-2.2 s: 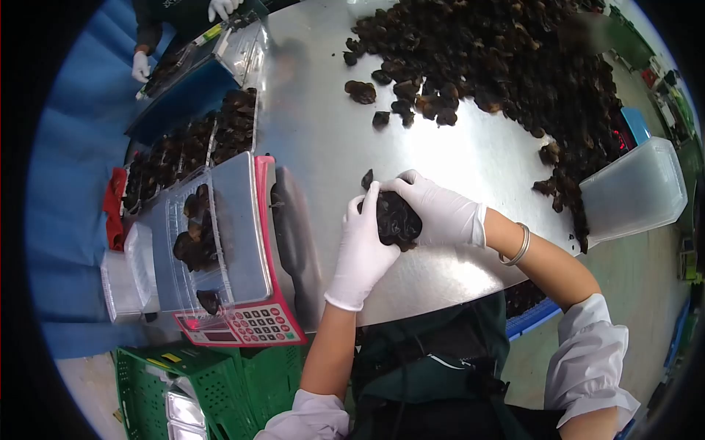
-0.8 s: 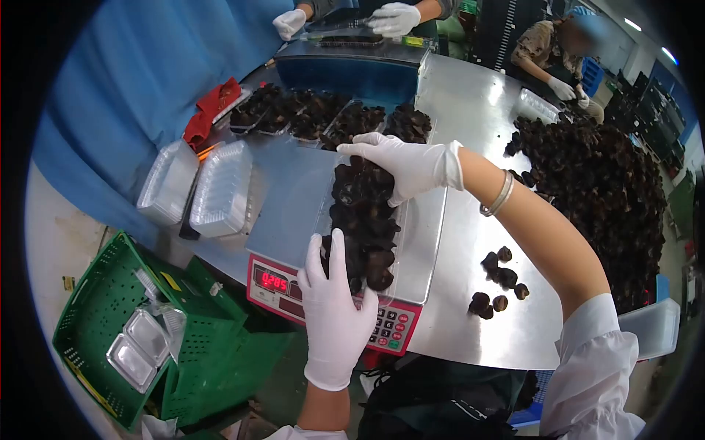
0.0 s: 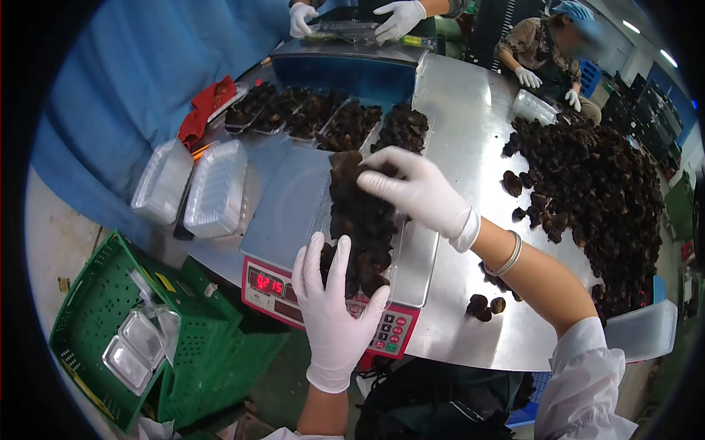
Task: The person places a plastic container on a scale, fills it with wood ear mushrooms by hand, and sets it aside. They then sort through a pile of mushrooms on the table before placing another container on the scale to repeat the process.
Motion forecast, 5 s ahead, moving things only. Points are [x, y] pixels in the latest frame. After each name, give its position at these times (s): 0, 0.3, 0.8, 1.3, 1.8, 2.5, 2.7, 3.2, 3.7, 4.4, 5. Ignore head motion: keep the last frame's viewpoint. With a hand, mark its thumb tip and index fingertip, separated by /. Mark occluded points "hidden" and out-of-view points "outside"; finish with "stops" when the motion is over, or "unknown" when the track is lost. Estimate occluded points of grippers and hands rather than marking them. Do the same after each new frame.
small dark mushroom piece: hidden hidden hidden hidden hidden hidden [405, 183] [404, 175] [475, 226] [519, 295] hidden
left hand: [373, 292]/[344, 241] [363, 293]/[339, 248] [338, 207]/[333, 187] [356, 255]/[355, 236] [238, 271]/[230, 245] [277, 265]/[279, 249] [266, 288]/[264, 272] [253, 302]/[253, 289] [221, 303]/[222, 294] [234, 182]/[227, 188] [232, 182]/[229, 187]
right hand: [363, 182]/[369, 174] [409, 186]/[404, 171] [438, 224]/[428, 203] [501, 253]/[491, 239] [521, 270]/[510, 260] [470, 279]/[465, 275] [425, 207]/[426, 186] [403, 182]/[400, 168] [483, 227]/[475, 217] [532, 299]/[527, 296] [369, 143]/[357, 132]

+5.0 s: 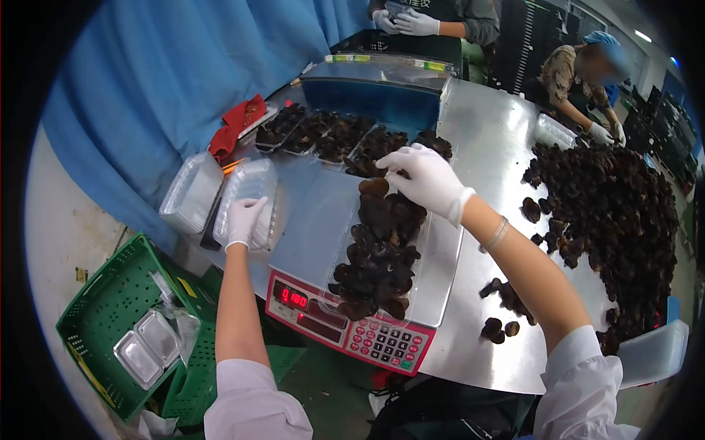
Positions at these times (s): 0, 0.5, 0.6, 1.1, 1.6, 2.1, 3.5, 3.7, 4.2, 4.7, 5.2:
clear plastic container: [248, 203] [247, 204] [247, 203] [248, 204] [202, 155] [514, 206] [475, 265] stops
round brown mushroom piece: [373, 187] [373, 187] [374, 187] [512, 262] [530, 325] hidden hidden hidden hidden hidden hidden
small bunch of wood ear mushrooms: [504, 305] [504, 305] [504, 305] [504, 305] [504, 305] [500, 316] [483, 268] stops
left hand: [263, 200]/[259, 204] [265, 199]/[259, 205] [265, 199]/[259, 205] [258, 199]/[254, 206] [199, 207]/[192, 187] [524, 258]/[522, 251] [486, 308]/[474, 272] [489, 324]/[495, 294] [489, 332]/[500, 320] stops
right hand: [396, 171]/[385, 160] [381, 175]/[372, 171] [384, 177]/[377, 173] [521, 260]/[517, 252] [540, 327]/[533, 313] [491, 342]/[489, 317] [506, 271]/[495, 245] [535, 309]/[532, 292] [518, 271]/[523, 266] [512, 278]/[518, 255] [600, 290]/[604, 284]

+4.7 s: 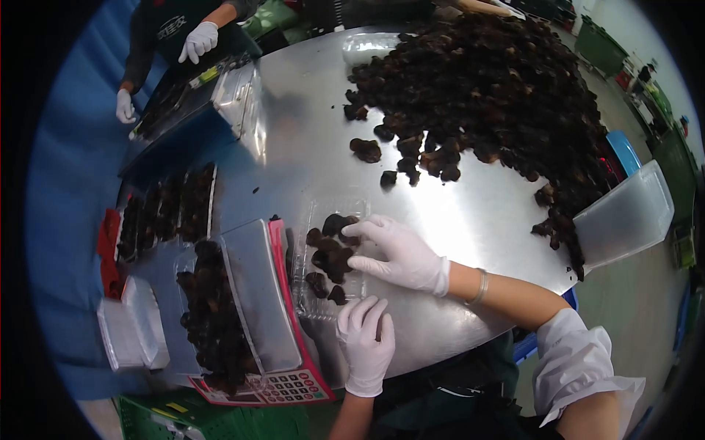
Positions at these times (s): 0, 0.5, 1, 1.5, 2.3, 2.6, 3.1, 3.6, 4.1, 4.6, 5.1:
left hand: [383, 317]/[384, 303] [381, 317]/[383, 301] [443, 288]/[432, 250] [427, 262]/[403, 226] [415, 291]/[415, 269] [399, 292]/[406, 269] [414, 294]/[414, 270] [435, 302]/[427, 281] [428, 302]/[428, 276] stops
right hand: [355, 264]/[349, 233] [509, 182]/[512, 171] [428, 161]/[425, 141] [463, 290]/[461, 249] [484, 257]/[481, 239] [438, 259]/[433, 254] [475, 259]/[465, 251] [481, 286]/[477, 271] [493, 277]/[492, 262] [495, 248]/[492, 221] [481, 242]/[480, 233]

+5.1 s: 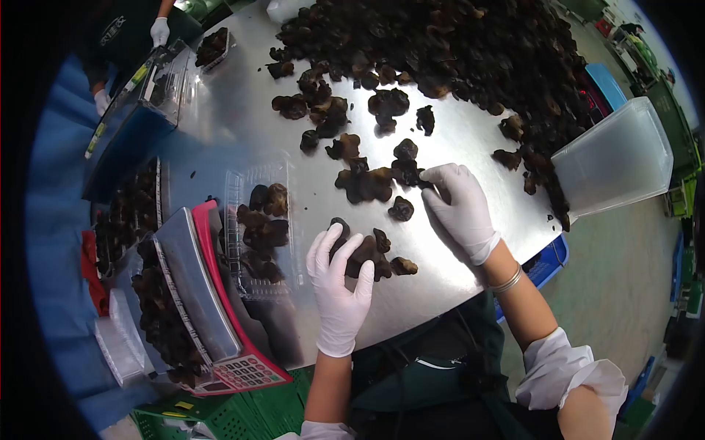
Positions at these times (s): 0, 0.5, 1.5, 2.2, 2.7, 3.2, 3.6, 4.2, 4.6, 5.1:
handful of wood ear mushrooms: hidden [363, 241] [370, 247] [372, 247] [381, 248] [367, 241] [260, 248] [254, 239] stops
left hand: [369, 265]/[359, 238] [371, 271]/[341, 230] [333, 251]/[334, 216] [393, 292]/[322, 233] [391, 295]/[323, 216] [370, 269]/[353, 221] [278, 268]/[230, 243] [320, 289]/[305, 266] [366, 276]/[360, 254] [364, 274]/[358, 249]
right hand: [429, 192]/[427, 181] [378, 235]/[363, 207] [387, 221]/[372, 200] [397, 221]/[385, 197] [505, 198]/[508, 167] [382, 260]/[364, 215] [279, 245]/[253, 224] [370, 276]/[358, 226] [455, 163]/[459, 140] [316, 131]/[315, 121]

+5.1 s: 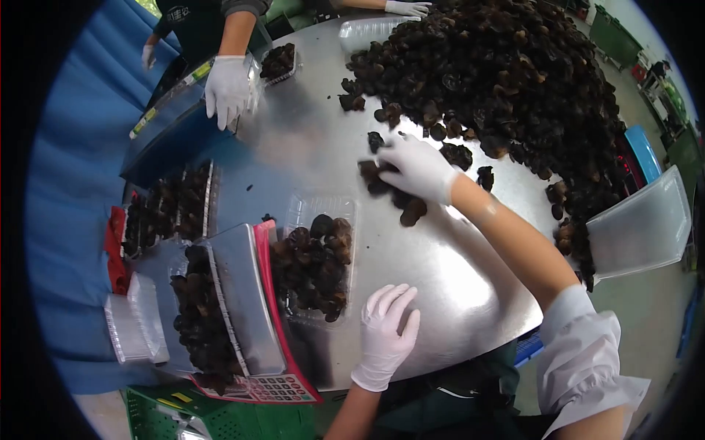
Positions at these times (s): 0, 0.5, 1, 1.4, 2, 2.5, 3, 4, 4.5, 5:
ragged brown mushroom piece: hidden [418, 256] [418, 256] [418, 256] [477, 325] hidden hidden hidden hidden hidden
handful of wood ear mushrooms: hidden hidden hidden hidden hidden [459, 275] [459, 275] [453, 282] [415, 272] [317, 221]
left hand: [413, 315]/[414, 293] [427, 316]/[402, 274] [427, 312]/[406, 273] [425, 309]/[403, 269] [461, 339]/[457, 318] [413, 320]/[409, 300] [413, 303]/[403, 271] [442, 317]/[418, 247] [408, 289]/[397, 247] [316, 247]/[294, 217]
right hand: [387, 175]/[387, 165] [504, 254]/[510, 225] [431, 200]/[411, 188] [446, 246]/[426, 233] [477, 332]/[470, 303] [594, 280]/[576, 262] [494, 277]/[484, 261] [474, 312]/[471, 243] [421, 286]/[407, 255] [330, 230]/[309, 198]

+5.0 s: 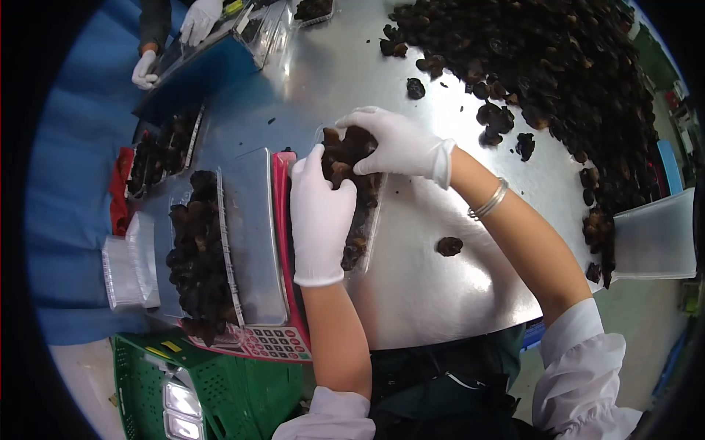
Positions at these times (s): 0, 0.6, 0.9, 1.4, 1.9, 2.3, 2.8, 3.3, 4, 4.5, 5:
clear plastic container: [202, 256] [202, 256] [202, 256] [202, 256] [202, 256] [202, 256] [202, 256] [203, 141] [214, 127] [195, 135] [195, 135]
clear plastic container: [350, 203] [348, 196] [399, 211] [387, 206] stops
handful of wood ear mushrooms: [347, 154] [362, 154] [423, 172] [423, 172] hidden hidden hidden hidden hidden hidden hidden
left hand: [341, 183]/[321, 147] [374, 271]/[371, 255] [374, 257]/[372, 243] [334, 177]/[322, 172] [371, 236]/[361, 224] [369, 395]/[369, 393] [173, 298]/[173, 284] [176, 167]/[182, 158] [189, 143]/[193, 147] [261, 305]/[260, 260] [340, 247]/[326, 221]
right hand: [360, 166]/[340, 129] [404, 184]/[392, 174] [463, 229]/[452, 213] [446, 212]/[436, 191] [483, 241]/[468, 222] [380, 282]/[355, 268] [228, 275]/[240, 247] [228, 121]/[238, 114] [222, 112]/[229, 121] [463, 114]/[460, 143] [430, 189]/[441, 195]

